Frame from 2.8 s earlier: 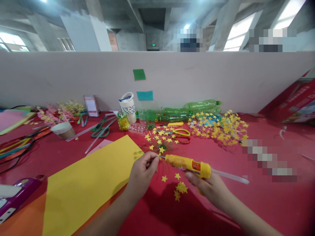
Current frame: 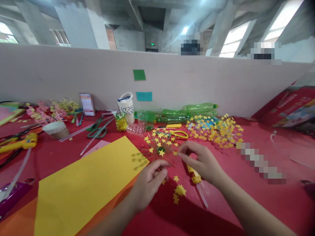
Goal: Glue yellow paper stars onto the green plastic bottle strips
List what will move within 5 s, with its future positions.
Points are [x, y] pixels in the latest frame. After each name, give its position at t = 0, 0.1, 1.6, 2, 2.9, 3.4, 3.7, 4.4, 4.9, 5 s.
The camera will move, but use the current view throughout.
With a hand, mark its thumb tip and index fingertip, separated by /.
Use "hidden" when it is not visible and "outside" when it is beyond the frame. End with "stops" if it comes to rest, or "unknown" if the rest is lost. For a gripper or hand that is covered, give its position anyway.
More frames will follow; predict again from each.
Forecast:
green plastic bottle flower with yellow stars: [161, 146] [161, 146] [162, 144] [162, 144] [162, 144] [161, 143] [161, 143] [166, 139] [160, 138] [158, 134]
left hand: [167, 171]/[171, 169] [170, 175]/[174, 164] [170, 177]/[170, 159] [170, 177]/[170, 161] [168, 176]/[170, 159] [167, 172]/[172, 162] [164, 171]/[170, 168] [149, 154]/[148, 148] [152, 152]/[149, 143] [151, 148]/[147, 140]
right hand: [180, 155]/[180, 157] [182, 149]/[182, 151] [175, 151]/[176, 154] [175, 152]/[176, 154] [172, 150]/[175, 153] [186, 137]/[188, 143] [190, 138]/[192, 144] [176, 148]/[174, 139] [177, 141]/[174, 138] [178, 138]/[176, 135]

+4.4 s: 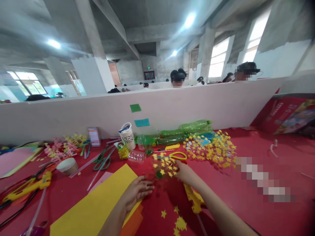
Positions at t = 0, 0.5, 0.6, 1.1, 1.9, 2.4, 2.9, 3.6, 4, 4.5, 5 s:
green plastic bottle flower with yellow stars: [163, 167] [156, 168] [154, 165] [144, 165] [142, 158] [152, 152] [154, 144] [154, 144] [155, 143] stops
left hand: [149, 185]/[148, 177] [152, 182]/[149, 172] [149, 179]/[146, 169] [143, 180]/[141, 175] [140, 169]/[134, 163] [151, 163]/[150, 160] [151, 156]/[149, 151] [154, 157]/[152, 154] [154, 158]/[152, 154] stops
right hand: [174, 174]/[173, 164] [174, 167]/[171, 164] [174, 165]/[171, 162] [170, 169]/[166, 166] [163, 175]/[160, 162] [177, 162]/[172, 156] [180, 167]/[173, 158] [165, 173]/[157, 166] [167, 163]/[162, 159] [168, 165]/[164, 160] [167, 167]/[163, 164]

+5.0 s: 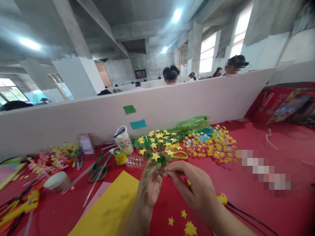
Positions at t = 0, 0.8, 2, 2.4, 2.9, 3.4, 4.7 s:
left hand: [158, 165]/[155, 159] [158, 165]/[155, 160] [158, 165]/[155, 165] [157, 163]/[157, 160] stops
right hand: [172, 175]/[167, 173] [176, 178]/[169, 167] [175, 178]/[168, 170] [189, 179]/[177, 170] [177, 182]/[169, 183] [185, 178]/[173, 175] [177, 178]/[168, 170]

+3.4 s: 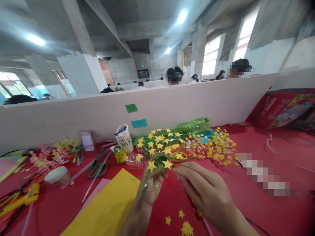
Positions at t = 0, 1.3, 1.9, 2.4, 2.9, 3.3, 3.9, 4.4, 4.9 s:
green plastic bottle flower with yellow stars: [159, 153] [159, 150] [158, 151] [157, 151] [158, 151] [156, 150] [155, 148] [156, 150] [162, 152]
left hand: [159, 163]/[156, 158] [160, 163]/[158, 159] [160, 164]/[158, 158] [159, 164]/[157, 166] [161, 165]/[161, 159] [159, 165]/[157, 157] [156, 162]/[155, 154] [158, 163]/[157, 156] [163, 166]/[160, 159]
right hand: [184, 176]/[173, 173] [177, 177]/[169, 168] [179, 178]/[171, 166] [171, 183]/[165, 171] [171, 181]/[163, 177] [177, 185]/[172, 179] [179, 172]/[171, 170] [178, 178]/[169, 178] [183, 178]/[174, 179]

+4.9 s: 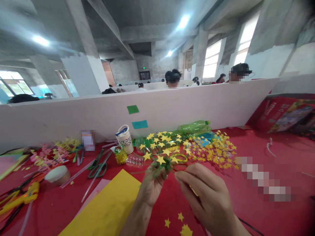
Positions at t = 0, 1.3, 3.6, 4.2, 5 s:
right hand: [183, 179]/[174, 180] [181, 181]/[173, 180] [173, 187]/[166, 182] [183, 183]/[172, 182] [180, 183]/[174, 176]

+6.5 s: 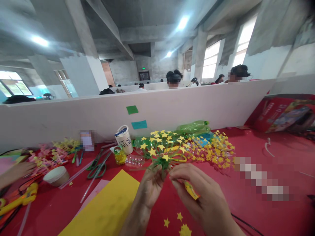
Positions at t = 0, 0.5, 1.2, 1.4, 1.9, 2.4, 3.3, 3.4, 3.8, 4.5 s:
left hand: [160, 166]/[158, 165] [162, 166]/[160, 163] [162, 168]/[160, 163] [163, 168]/[161, 163] [158, 164]/[158, 158] [157, 164]/[158, 160] [163, 167]/[161, 160] stops
right hand: [178, 182]/[171, 180] [182, 181]/[176, 179] [175, 181]/[169, 182] [177, 181]/[171, 182] [189, 188]/[175, 182] [182, 186]/[166, 183] [182, 179]/[176, 172] [182, 179]/[176, 173] [179, 177]/[173, 170] [180, 182]/[174, 182]

